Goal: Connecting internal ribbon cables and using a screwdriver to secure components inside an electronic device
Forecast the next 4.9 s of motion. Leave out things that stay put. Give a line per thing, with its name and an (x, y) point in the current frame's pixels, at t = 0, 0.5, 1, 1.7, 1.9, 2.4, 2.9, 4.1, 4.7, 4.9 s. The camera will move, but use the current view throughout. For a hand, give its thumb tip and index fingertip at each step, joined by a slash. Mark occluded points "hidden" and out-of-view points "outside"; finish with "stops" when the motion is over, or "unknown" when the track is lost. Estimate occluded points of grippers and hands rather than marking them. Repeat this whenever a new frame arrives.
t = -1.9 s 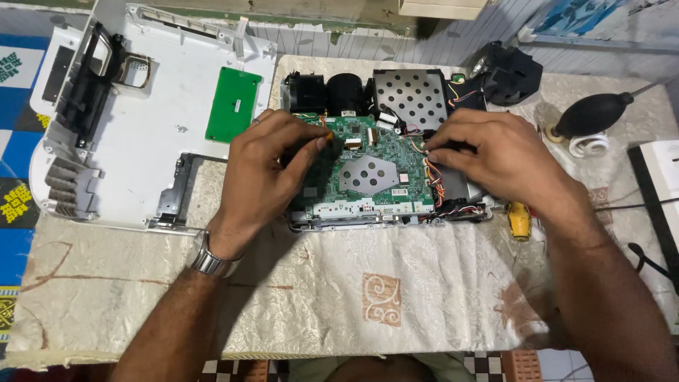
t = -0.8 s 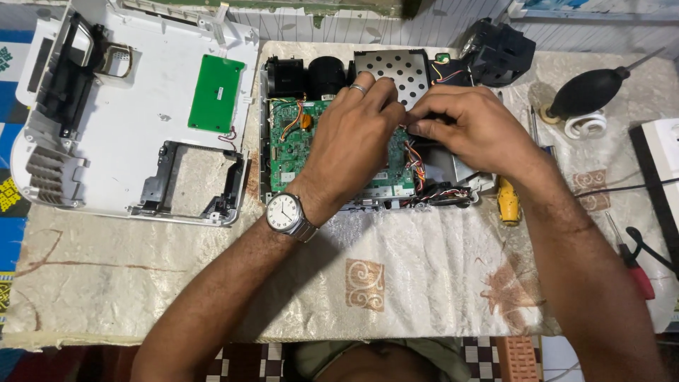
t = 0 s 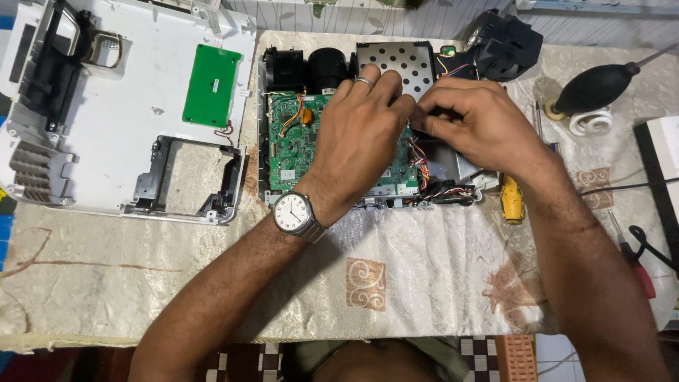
thin red, black and white wire lead: (412, 120) (414, 120) (412, 116) (412, 115) (406, 109) (392, 115) stops
left hand: (392, 112)/(401, 110) (385, 119)/(401, 109) (387, 119)/(399, 112) (384, 120)/(396, 120) (360, 62)/(390, 57) (318, 32)/(338, 24) (334, 71)/(349, 67) (325, 74)/(325, 71) stops
right hand: (413, 123)/(418, 118) (415, 123)/(417, 120) (412, 122)/(413, 116) (408, 123)/(413, 115) (420, 113)/(417, 102) (395, 127)/(396, 114) (403, 113)/(405, 96) (362, 101)/(359, 99) (360, 102)/(352, 96) (358, 103)/(352, 97)

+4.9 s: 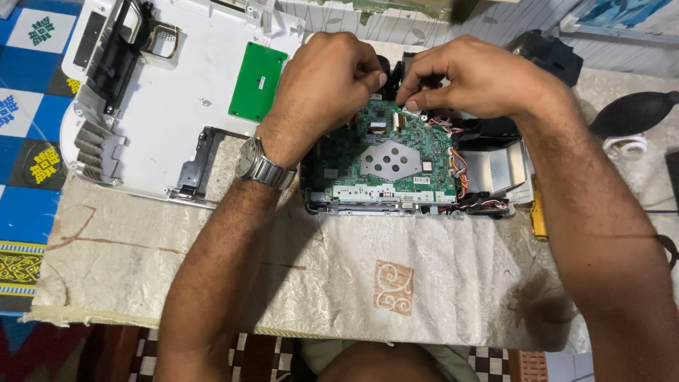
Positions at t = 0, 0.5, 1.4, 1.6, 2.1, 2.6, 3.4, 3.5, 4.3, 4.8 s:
orange and red wire bundle with white connector: (340, 118) (340, 118) (340, 118) (340, 118) (325, 96) (322, 93) (336, 98) (336, 100) (337, 94) (339, 92)
left hand: (381, 79)/(377, 73) (381, 80)/(376, 79) (307, 105)/(308, 91) (311, 111)/(314, 90) (304, 105)/(305, 102) (313, 103)/(314, 98) (316, 99)/(314, 102) (315, 98)/(313, 101) (320, 102)/(315, 99) (314, 101)/(316, 97)
right hand: (407, 110)/(401, 103) (405, 114)/(407, 101) (387, 95)/(387, 88) (364, 111)/(354, 94) (340, 98)/(334, 90) (327, 96)/(323, 84) (331, 104)/(321, 93) (331, 109)/(319, 95) (325, 99)/(322, 91) (334, 97)/(326, 90)

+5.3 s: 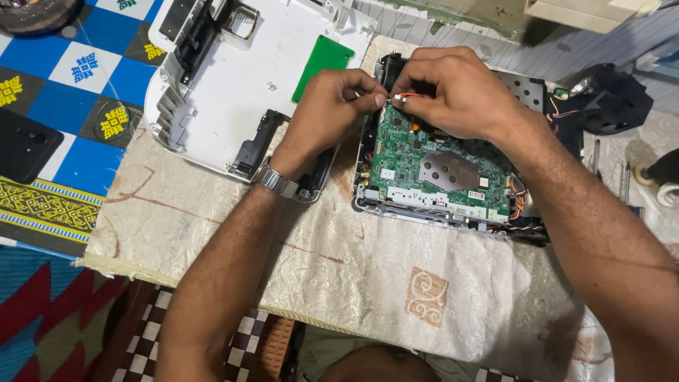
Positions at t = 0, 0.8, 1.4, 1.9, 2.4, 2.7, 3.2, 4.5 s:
orange and red wire bundle with white connector: (410, 95) (410, 95) (407, 101) (405, 103) (398, 99) (401, 99) (401, 101) (400, 109)
left hand: (385, 100)/(384, 99) (385, 96)/(385, 96) (383, 99)/(384, 98) (385, 101)/(379, 94) (381, 107)/(380, 98) (383, 105)/(381, 99) (383, 106)/(382, 99) (382, 114)/(381, 101)
right hand: (401, 101)/(402, 97) (405, 101)/(400, 99) (400, 106)/(397, 102) (398, 114)/(396, 106) (396, 107)/(401, 100) (401, 108)/(405, 100) (405, 108)/(403, 102) (398, 119)/(396, 107)

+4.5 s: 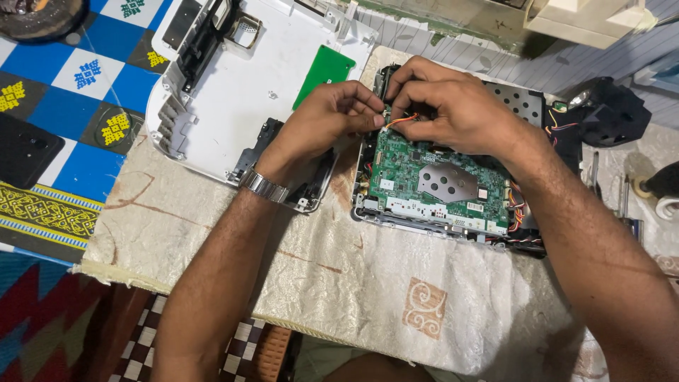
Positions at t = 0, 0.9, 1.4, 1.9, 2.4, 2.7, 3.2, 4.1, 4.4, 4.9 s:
right hand: (398, 130)/(396, 118) (400, 126)/(398, 116) (399, 130)/(400, 121) (407, 125)/(403, 120) (403, 118)/(408, 112) (408, 118)/(415, 115) (407, 117)/(420, 117) (404, 121)/(417, 115) (407, 133)/(413, 125) (400, 120)/(405, 120)

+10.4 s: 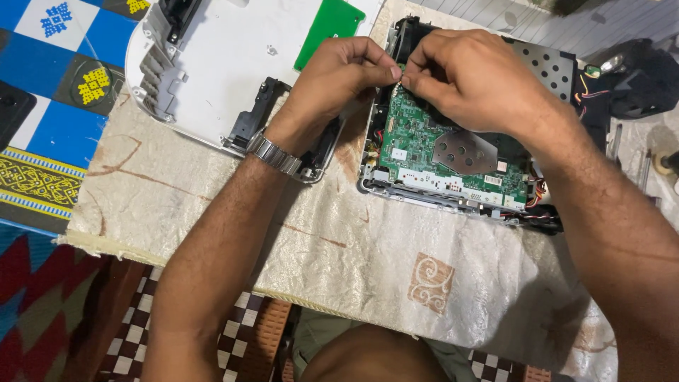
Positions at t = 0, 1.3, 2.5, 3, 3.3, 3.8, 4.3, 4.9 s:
orange and red wire bundle with white connector: (401, 82) (413, 69) (413, 74) (404, 77) stops
left hand: (398, 76)/(393, 73) (398, 51)/(385, 50) (381, 56)/(387, 60) (399, 78)/(393, 81) (397, 78)/(389, 80) (398, 76)/(391, 81) (396, 81)/(393, 82) (397, 76)/(390, 76)
right hand: (413, 80)/(416, 81) (403, 57)/(403, 57) (418, 72)/(420, 73) (417, 74)/(412, 70) (414, 74)/(412, 67) (414, 76)/(410, 64) (414, 77)/(413, 68) (421, 73)/(414, 66)

